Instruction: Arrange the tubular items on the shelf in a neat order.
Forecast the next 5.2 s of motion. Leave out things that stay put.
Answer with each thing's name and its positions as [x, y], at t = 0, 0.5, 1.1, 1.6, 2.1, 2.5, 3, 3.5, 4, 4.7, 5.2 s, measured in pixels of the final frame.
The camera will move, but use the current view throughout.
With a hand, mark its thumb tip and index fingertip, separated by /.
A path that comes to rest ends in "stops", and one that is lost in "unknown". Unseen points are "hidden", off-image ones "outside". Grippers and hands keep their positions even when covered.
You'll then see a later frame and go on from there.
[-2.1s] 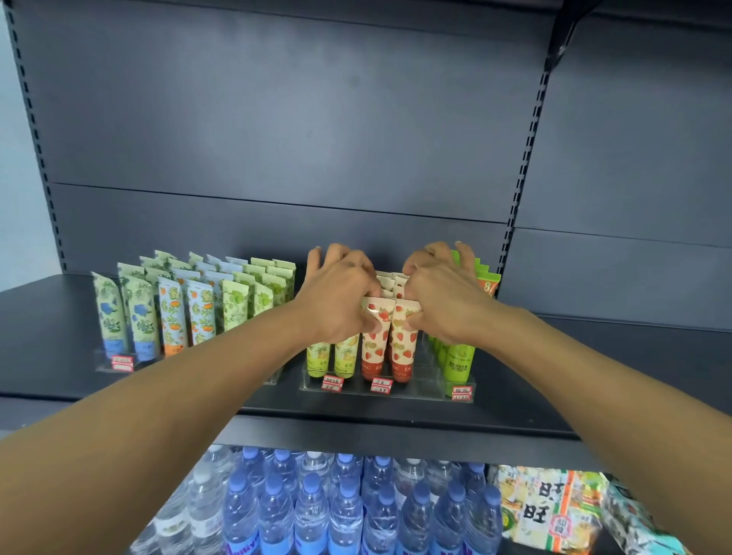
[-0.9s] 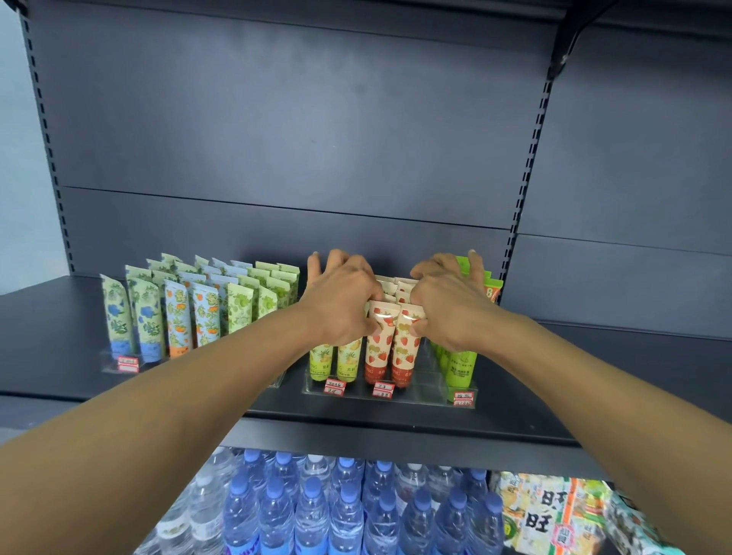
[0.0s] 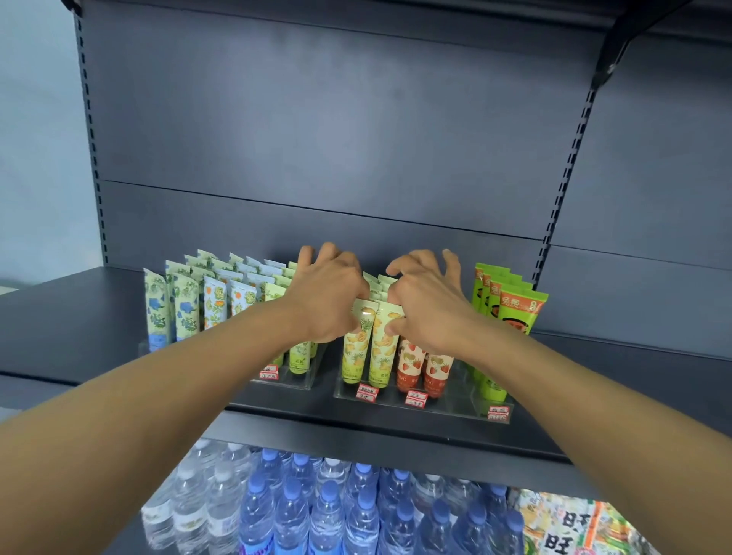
left hand: [362, 320]/[366, 298] [361, 319]/[364, 290] [368, 295]/[370, 287] [358, 298]/[358, 292] [359, 295]/[362, 292] [378, 287]/[381, 279] [420, 306]/[425, 300] [419, 305]/[422, 301] [419, 305]/[422, 301] [423, 292]/[427, 287] [409, 287]/[421, 290]
right hand: [384, 323]/[394, 308] [384, 312]/[390, 284] [387, 295]/[393, 291] [384, 296]/[389, 290] [384, 298]/[389, 292] [430, 268]/[426, 272] [442, 314]/[446, 297] [441, 311]/[445, 299] [445, 312]/[447, 298] [439, 301]/[443, 286] [436, 300]/[438, 286]

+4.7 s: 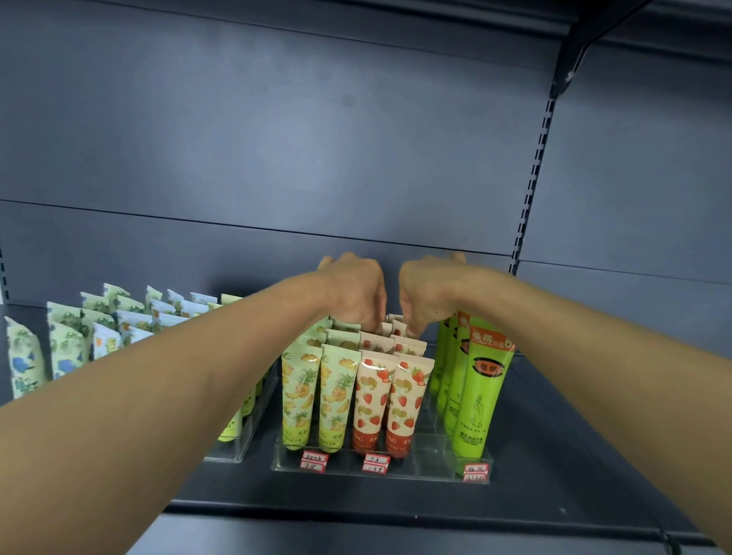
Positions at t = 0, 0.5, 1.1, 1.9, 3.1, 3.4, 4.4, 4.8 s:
left hand: [383, 324]/[387, 318] [366, 318]/[381, 322] [365, 321]/[379, 322] [370, 296]/[373, 303] [312, 324]/[311, 318] [314, 326]/[313, 319] [315, 314]/[319, 309] [308, 310]/[316, 309]
right hand: [401, 334]/[405, 315] [398, 332]/[401, 315] [403, 334]/[403, 316] [398, 322]/[397, 307] [351, 324]/[350, 319] [343, 328]/[345, 321] [346, 310]/[347, 304] [346, 315]/[348, 308]

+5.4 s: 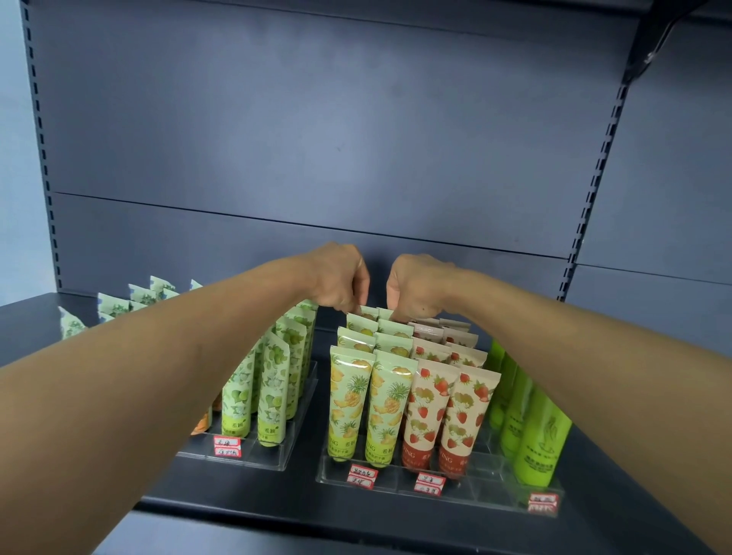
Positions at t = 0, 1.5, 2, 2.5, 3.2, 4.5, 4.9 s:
left hand: [356, 312]/[363, 310] [353, 325]/[361, 326] [347, 328]/[366, 321] [343, 324]/[366, 314] [346, 294]/[370, 294] [105, 451]/[128, 424] [122, 329]/[145, 316]
right hand: [399, 315]/[393, 310] [423, 314]/[420, 307] [429, 321]/[423, 313] [424, 325]/[425, 312] [447, 321]/[452, 306] [296, 434]/[307, 379] [238, 355]/[258, 316]

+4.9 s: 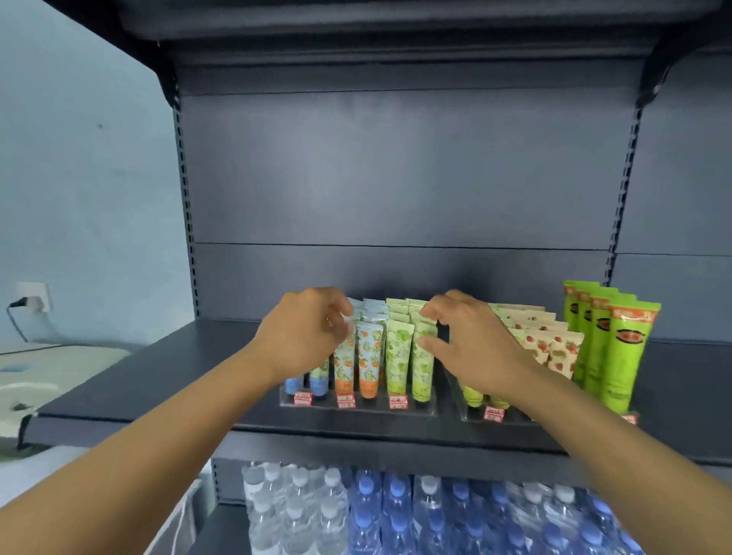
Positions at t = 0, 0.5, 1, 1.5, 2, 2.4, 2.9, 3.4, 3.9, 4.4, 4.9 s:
left hand: [348, 322]/[353, 314] [407, 344]/[405, 306] [411, 347]/[402, 313] [408, 348]/[400, 309] [396, 289]/[397, 293] [403, 323]/[403, 315] [398, 318]/[397, 312] [403, 321]/[401, 314] [402, 322]/[402, 315] [406, 315]/[405, 308] [403, 310]/[400, 303]
right hand: [415, 332]/[417, 309] [414, 340]/[421, 311] [418, 337]/[421, 310] [418, 339]/[422, 312] [426, 305]/[423, 303] [423, 324]/[424, 319] [419, 323]/[423, 319] [419, 322]/[421, 319] [420, 324]/[421, 320] [421, 323]/[423, 316] [419, 312]/[418, 306]

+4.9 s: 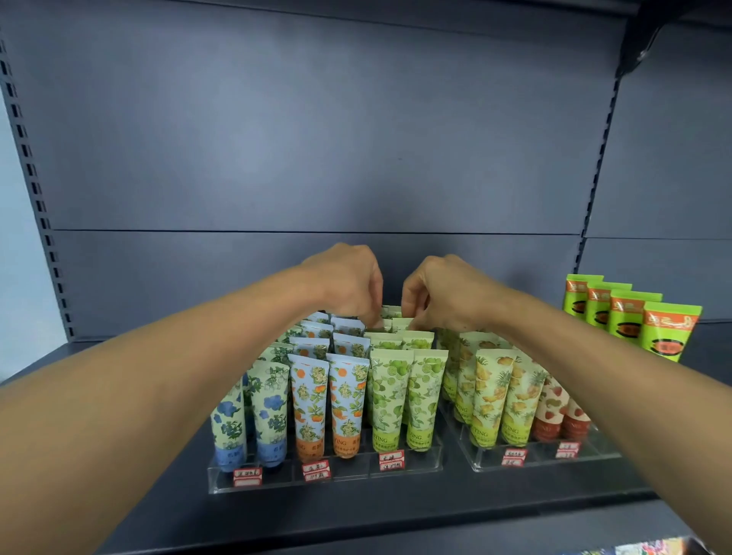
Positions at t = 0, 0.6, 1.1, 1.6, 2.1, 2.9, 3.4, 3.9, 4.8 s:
left hand: [385, 327]/[381, 317] [371, 326]/[374, 321] [368, 324]/[374, 321] [370, 324]/[373, 321] [378, 325]/[375, 318] [363, 316]/[367, 309] [366, 318]/[370, 308] [354, 290]/[351, 286] [312, 321]/[313, 311]
right hand: [404, 326]/[403, 318] [402, 326]/[403, 319] [399, 328]/[399, 321] [402, 323]/[401, 315] [413, 308]/[407, 299] [393, 317]/[399, 310] [391, 316]/[393, 310] [382, 291]/[384, 289] [337, 319]/[339, 315]

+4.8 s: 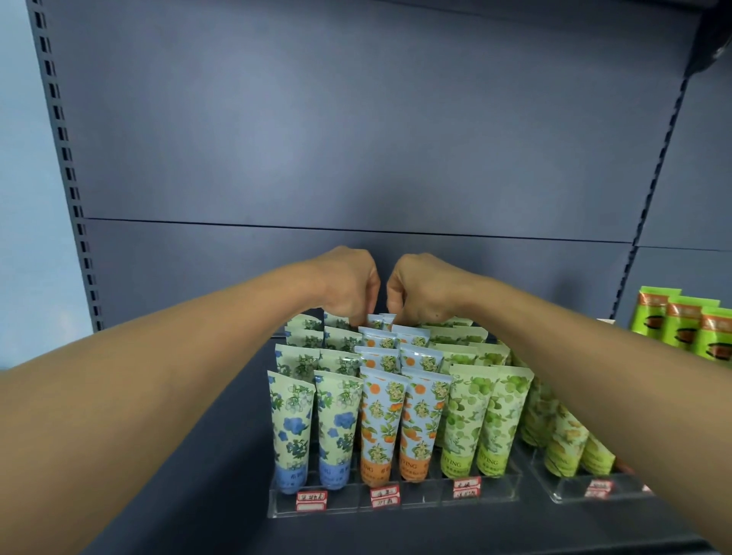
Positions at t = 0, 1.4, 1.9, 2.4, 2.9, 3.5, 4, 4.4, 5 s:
left hand: [365, 326]/[369, 317] [382, 313]/[378, 306] [385, 348]/[384, 336] [385, 339]/[384, 330] [385, 342]/[385, 331] [390, 317]/[387, 313] [379, 363]/[381, 356] [379, 363]/[383, 356] [389, 352]/[392, 341]
right hand: [391, 325]/[394, 322] [406, 305]/[396, 303] [397, 342]/[398, 333] [396, 339]/[394, 328] [396, 344]/[395, 333] [407, 311]/[414, 322] [404, 352]/[405, 345] [396, 356]/[398, 346] [394, 346]/[392, 332]

